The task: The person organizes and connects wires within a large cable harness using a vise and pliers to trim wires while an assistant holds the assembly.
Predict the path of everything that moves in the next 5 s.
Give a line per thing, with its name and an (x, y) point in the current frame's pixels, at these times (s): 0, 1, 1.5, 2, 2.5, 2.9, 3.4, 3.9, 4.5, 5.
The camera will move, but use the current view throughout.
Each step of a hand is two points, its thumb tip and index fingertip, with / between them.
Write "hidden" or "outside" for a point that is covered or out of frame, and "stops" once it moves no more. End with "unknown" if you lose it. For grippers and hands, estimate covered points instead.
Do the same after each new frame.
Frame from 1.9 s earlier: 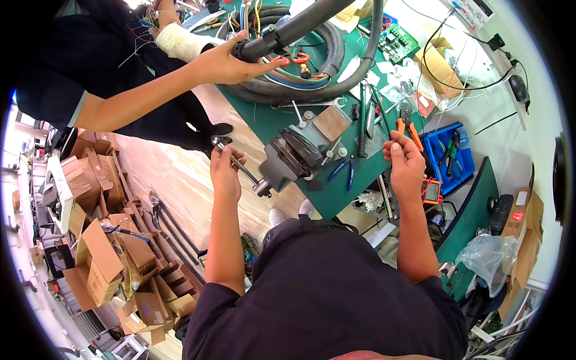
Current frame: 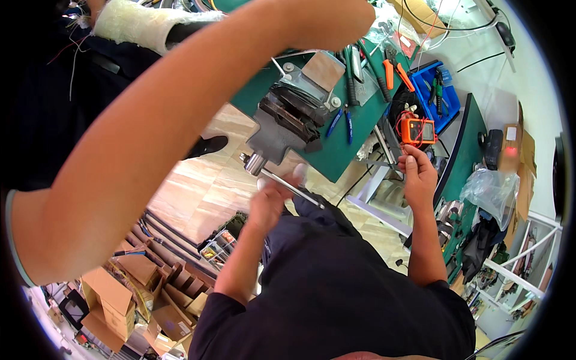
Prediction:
steel vise crank handle: (284, 184) (232, 156) (203, 140) (261, 195) (264, 179) (207, 155) (226, 163) (249, 174) stops
thick black cable harness: (413, 139) (413, 139) (413, 139) (413, 139) (413, 139) (434, 141) (416, 158) (411, 155) (399, 158) (396, 158)
left hand: (274, 191)/(283, 169) (253, 170)/(248, 151) (240, 174)/(236, 151) (270, 210)/(268, 179) (259, 179)/(270, 170) (251, 189)/(252, 171) (287, 192)/(291, 184) (303, 160)/(299, 146) (303, 173)/(293, 156) (311, 175)/(301, 158)
right hand: (408, 156)/(404, 146) (417, 162)/(412, 154) (411, 162)/(407, 154) (430, 137)/(419, 132) (487, 106)/(451, 78) (476, 87)/(461, 80) (458, 123)/(445, 115) (453, 125)/(439, 118) (449, 133)/(437, 126) (447, 136)/(436, 128)

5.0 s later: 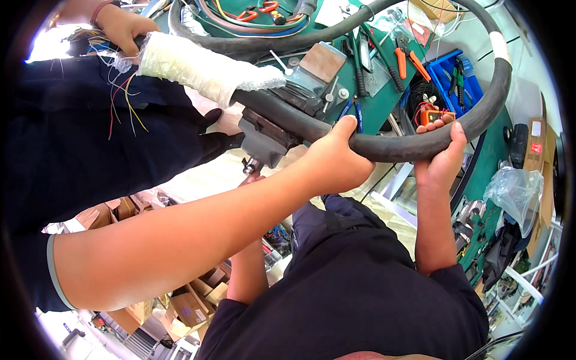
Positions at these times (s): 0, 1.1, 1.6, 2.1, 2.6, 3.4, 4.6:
steel vise crank handle: (249, 167) (253, 165) (248, 171) (251, 166) (234, 150) (226, 171) hidden
thick black cable harness: (389, 148) (391, 148) (386, 151) (388, 150) (391, 150) (391, 152) (412, 148)
left hand: (309, 167)/(299, 150) (367, 160)/(360, 140) (366, 162)/(359, 147) (359, 154)/(359, 139) (322, 129)/(308, 114) (202, 162)/(211, 152) (250, 156)/(266, 152)
right hand: (456, 125)/(445, 117) (458, 127)/(446, 118) (457, 127)/(444, 118) (458, 130)/(446, 120) (455, 127)/(443, 118) (454, 129)/(442, 120) (466, 143)/(444, 125)

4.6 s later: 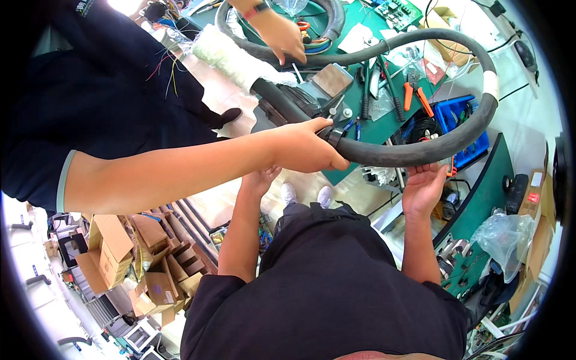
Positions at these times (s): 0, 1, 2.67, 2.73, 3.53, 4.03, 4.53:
grey-blue bench vise: (301, 103) (301, 103) (301, 103) (301, 103) (311, 106) (313, 112) (315, 108)
thick black cable harness: (389, 156) (382, 156) (380, 159) (383, 160) (394, 144) (401, 137) (397, 139)
left hand: (254, 148)/(270, 151) (265, 153)/(277, 156) (318, 149)/(327, 157) (320, 153)/(331, 160) (348, 162)/(353, 158) (296, 149)/(300, 155) (290, 172)/(298, 178)
right hand: (448, 166)/(430, 148) (440, 175)/(426, 163) (437, 166)/(423, 156) (437, 168)/(424, 159) (431, 151)/(416, 142) (440, 132)/(428, 127) (439, 136)/(426, 129)

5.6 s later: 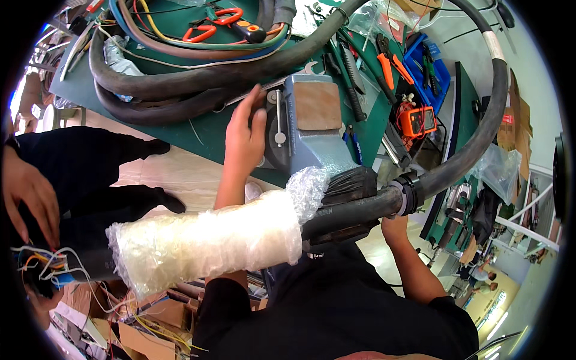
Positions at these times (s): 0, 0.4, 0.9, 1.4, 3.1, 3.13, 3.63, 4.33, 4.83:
small steel vise swivel lock lever: (279, 121) (281, 147) (278, 146) (276, 148) hidden hidden hidden hidden hidden
left hand: (264, 110)/(260, 91) (277, 113)/(283, 109) (274, 164)/(268, 154) (273, 154)/(268, 163) (189, 298)/(195, 291) (187, 296)/(193, 288) (98, 291)/(104, 283) (64, 299)/(70, 291) (55, 277)/(65, 273)
right hand: (383, 201)/(387, 186) (377, 209)/(381, 196) (369, 213)/(372, 199) (367, 216)/(368, 203) (330, 269)/(319, 266) (326, 272)/(316, 268) (193, 346)/(198, 332) (63, 329)/(55, 302) (70, 332)/(65, 312)

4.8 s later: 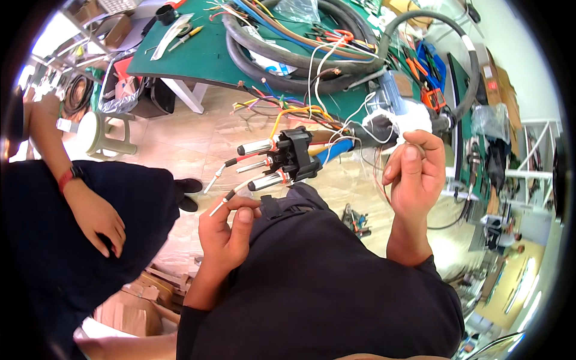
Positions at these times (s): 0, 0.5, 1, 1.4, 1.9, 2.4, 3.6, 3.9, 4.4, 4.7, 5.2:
thin red wire: (284, 103) (284, 103) (265, 112) (281, 79) (288, 83) (327, 69) (320, 98) (326, 80) (305, 76) (304, 91) (309, 92)
left hand: (247, 207)/(253, 206) (263, 125)/(265, 114) (261, 116)/(267, 107) (268, 92)/(279, 96) (291, 79)/(302, 92) (332, 50)/(332, 67) (309, 108)/(313, 121) (321, 86)/(326, 100) (315, 69)/(324, 82) (305, 77)/(316, 83) (303, 91)/(306, 90)
right hand: (411, 149)/(402, 137) (407, 169)/(395, 160) (412, 164)/(403, 153) (425, 184)/(425, 169) (303, 242)/(310, 231) (249, 230)/(254, 222) (216, 220)/(226, 213) (234, 208)/(242, 199) (213, 218)/(219, 209) (212, 217)/(216, 208) (219, 206)/(222, 197)

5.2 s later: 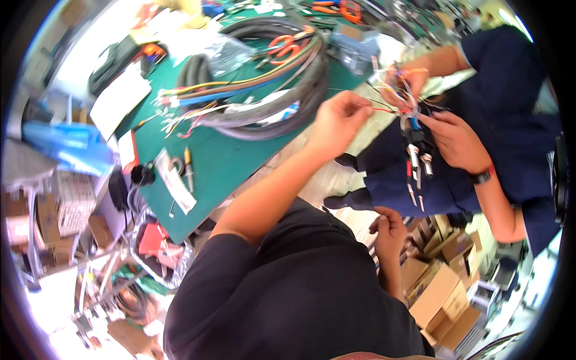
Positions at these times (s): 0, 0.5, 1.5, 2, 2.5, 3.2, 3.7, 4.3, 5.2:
thin red wire: (378, 108) (390, 116) (394, 119) (390, 122) (402, 111) (446, 119) (446, 119) (446, 130) (415, 116)
left hand: (368, 110)/(365, 107) (369, 120)/(367, 119) (387, 127)/(384, 115) (383, 128)/(388, 119) (393, 111)/(395, 106) (351, 103)/(352, 107) (392, 109)/(389, 111) (431, 134)/(449, 131) (407, 114)/(414, 111)
right hand: (381, 215)/(375, 209) (378, 221)/(372, 215) (378, 203)/(370, 198) (371, 206)/(364, 200) (372, 210)/(366, 205) (366, 200)/(359, 195) (371, 203)/(366, 197) (365, 212)/(365, 202) (359, 213)/(359, 205)

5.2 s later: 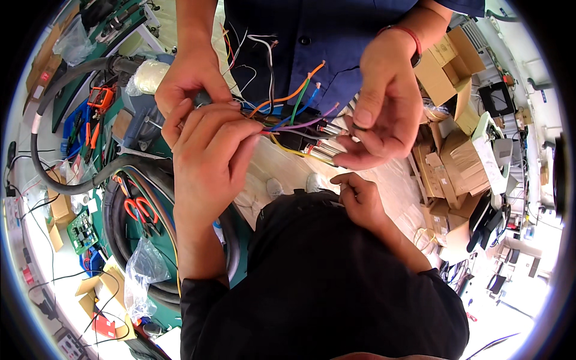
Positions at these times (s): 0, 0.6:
thin red wire: (263, 133) (264, 152)
left hand: (252, 133)/(252, 127) (256, 153)/(256, 147)

